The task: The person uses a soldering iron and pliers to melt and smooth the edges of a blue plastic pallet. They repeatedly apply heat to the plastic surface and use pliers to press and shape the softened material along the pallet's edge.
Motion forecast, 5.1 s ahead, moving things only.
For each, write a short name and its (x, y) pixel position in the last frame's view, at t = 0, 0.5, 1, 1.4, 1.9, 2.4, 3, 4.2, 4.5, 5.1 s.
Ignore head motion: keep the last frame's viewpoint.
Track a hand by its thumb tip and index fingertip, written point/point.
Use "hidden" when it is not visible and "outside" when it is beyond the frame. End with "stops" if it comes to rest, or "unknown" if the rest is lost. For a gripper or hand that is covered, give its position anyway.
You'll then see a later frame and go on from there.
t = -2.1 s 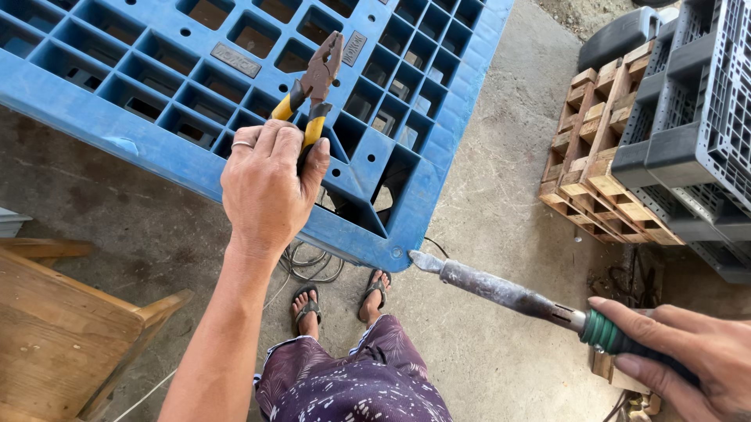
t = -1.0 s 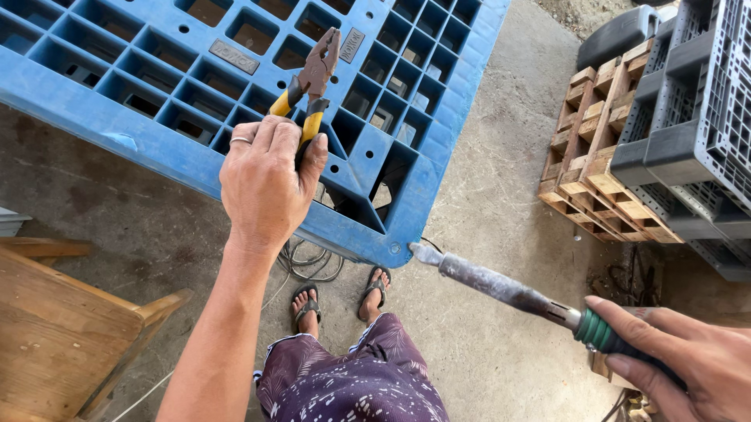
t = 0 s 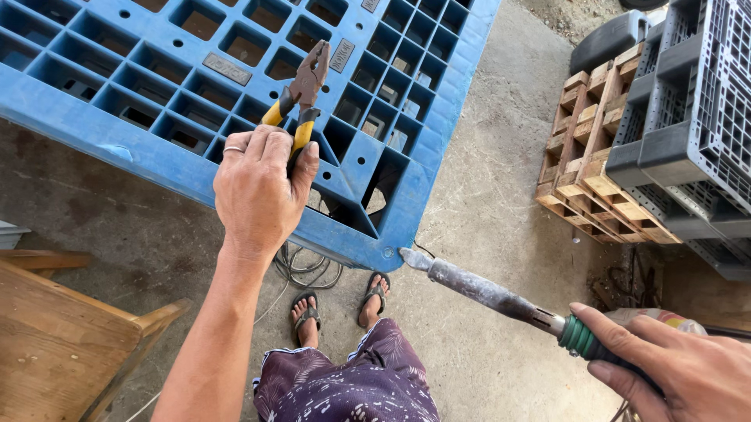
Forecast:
soldering iron with green and black handle: (534, 315) (532, 325) (537, 304) (539, 318) (533, 313) (534, 322) (540, 299) (536, 319) (535, 323) (538, 313)
right hand: (607, 379)/(593, 323) (586, 378)/(568, 310) (591, 357)/(576, 293) (598, 377)/(579, 310) (597, 378)/(580, 314) (602, 379)/(585, 312) (599, 359)/(589, 299) (600, 378)/(582, 310) (600, 380)/(579, 311) (598, 370)/(582, 305)

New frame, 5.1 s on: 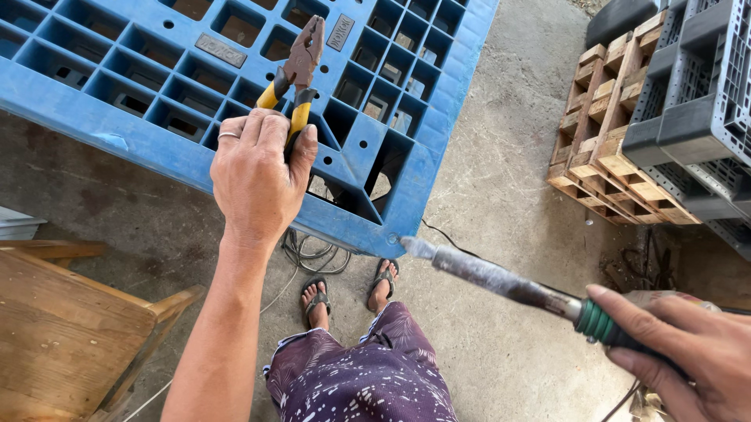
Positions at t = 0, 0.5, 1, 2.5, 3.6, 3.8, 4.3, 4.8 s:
soldering iron with green and black handle: (547, 299) (548, 279) (535, 303) (536, 268) (529, 268) (520, 296) (513, 296) (510, 278)
left hand: (317, 127)/(289, 129) (315, 128)/(287, 128) (313, 132)/(286, 132) (307, 130)/(280, 132) (307, 122)/(281, 124) stops
right hand: (609, 356)/(593, 290) (605, 332)/(590, 273) (600, 353)/(577, 291) (601, 327)/(589, 280) (585, 320)/(576, 266) (582, 342)/(569, 286) (572, 344)/(559, 289) (568, 331)/(560, 279)

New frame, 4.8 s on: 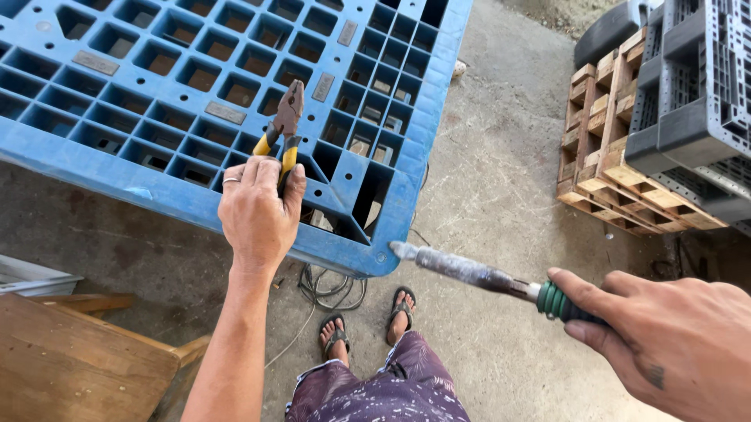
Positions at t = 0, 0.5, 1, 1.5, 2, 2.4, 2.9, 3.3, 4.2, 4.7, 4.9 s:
soldering iron with green and black handle: (513, 286) (514, 266) (514, 281) (516, 300) (517, 308) (525, 280) (523, 287) (526, 284) (527, 293) (520, 293) (520, 288)
right hand: (574, 331)/(563, 281) (569, 313)/(562, 264) (572, 330)/(560, 281) (575, 344)/(560, 292) (578, 351)/(560, 298) (581, 329)/(570, 276) (580, 335)/(568, 287) (581, 332)/(571, 284) (583, 336)/(567, 283) (581, 340)/(568, 285) (579, 337)/(563, 280)

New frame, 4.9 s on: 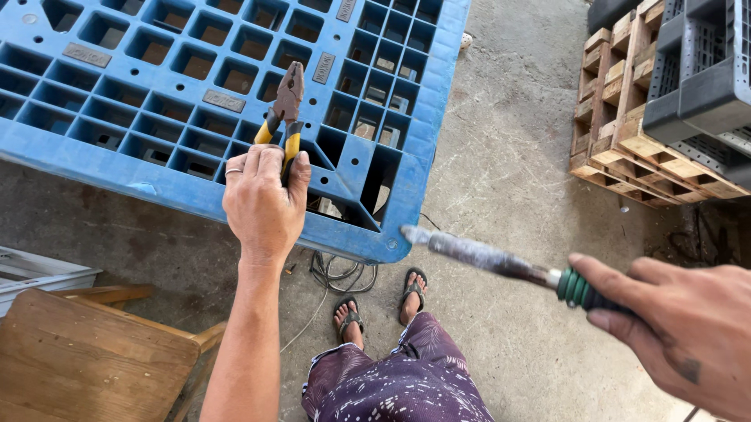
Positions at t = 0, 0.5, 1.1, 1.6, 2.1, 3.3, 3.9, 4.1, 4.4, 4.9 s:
soldering iron with green and black handle: (530, 273) (534, 291) (539, 273) (551, 271) (546, 265) (548, 271) (544, 274) (546, 253) (524, 273) (423, 319)
pliers with yellow and black handles: (284, 121) (288, 121) (284, 120) (284, 118) (285, 119) (286, 117) (286, 118) (286, 116) (273, 110) (257, 103)
left hand: (309, 152)/(285, 158) (311, 153)/(288, 160) (310, 151)/(287, 157) (310, 150)/(287, 155) (311, 150)/(287, 156) (312, 149)/(288, 154) (311, 150)/(287, 156) (311, 151)/(287, 155) (299, 149)/(276, 154) (283, 142)/(258, 152)
right hand: (591, 322)/(575, 263) (595, 330)/(574, 274) (601, 330)/(587, 274) (613, 328)/(593, 265) (611, 318)/(592, 260) (606, 319)/(586, 265) (598, 317)/(577, 266) (602, 306)/(590, 256) (561, 330)/(545, 286) (450, 355)/(425, 334)

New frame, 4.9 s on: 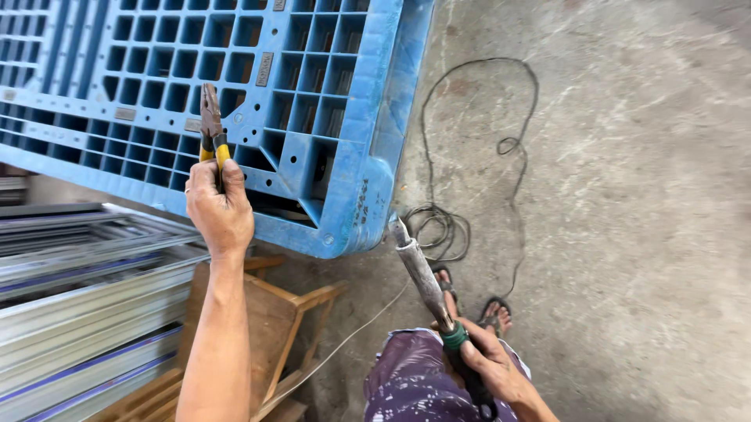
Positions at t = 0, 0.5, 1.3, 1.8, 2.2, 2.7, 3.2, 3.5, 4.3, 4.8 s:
soldering iron with green and black handle: (438, 307) (431, 285) (429, 276) (430, 271) (432, 276) (433, 263) (434, 269) (444, 244) (428, 277) (450, 268)
right hand: (464, 345)/(444, 323) (446, 332)/(452, 291) (458, 325)/(465, 281) (461, 318)/(465, 273) (463, 317)/(467, 271) (462, 312)/(467, 269) (459, 306)/(464, 264) (468, 293)/(477, 251) (453, 321)/(458, 280) (509, 318)/(492, 259)

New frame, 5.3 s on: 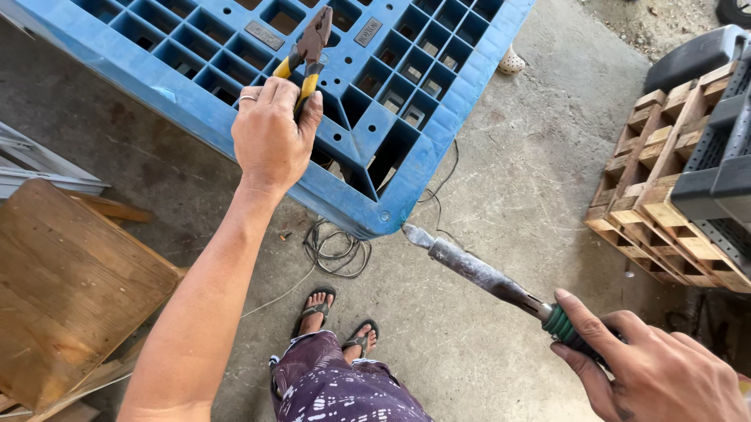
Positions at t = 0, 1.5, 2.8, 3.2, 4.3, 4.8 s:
soldering iron with green and black handle: (514, 294) (486, 280) (340, 195) (352, 189) (333, 193) (315, 196)
pliers with yellow and black handles: (304, 64) (320, 62) (240, 27) (223, 3) hidden hidden
left hand: (322, 95)/(299, 101) (334, 97)/(314, 96) (243, 41)/(223, 48) outside/(218, 3) unknown
right hand: (569, 358)/(566, 298) (498, 337)/(505, 303) (352, 232)/(327, 232) (366, 217)/(335, 206) (346, 229)/(316, 220) (335, 233)/(312, 219)

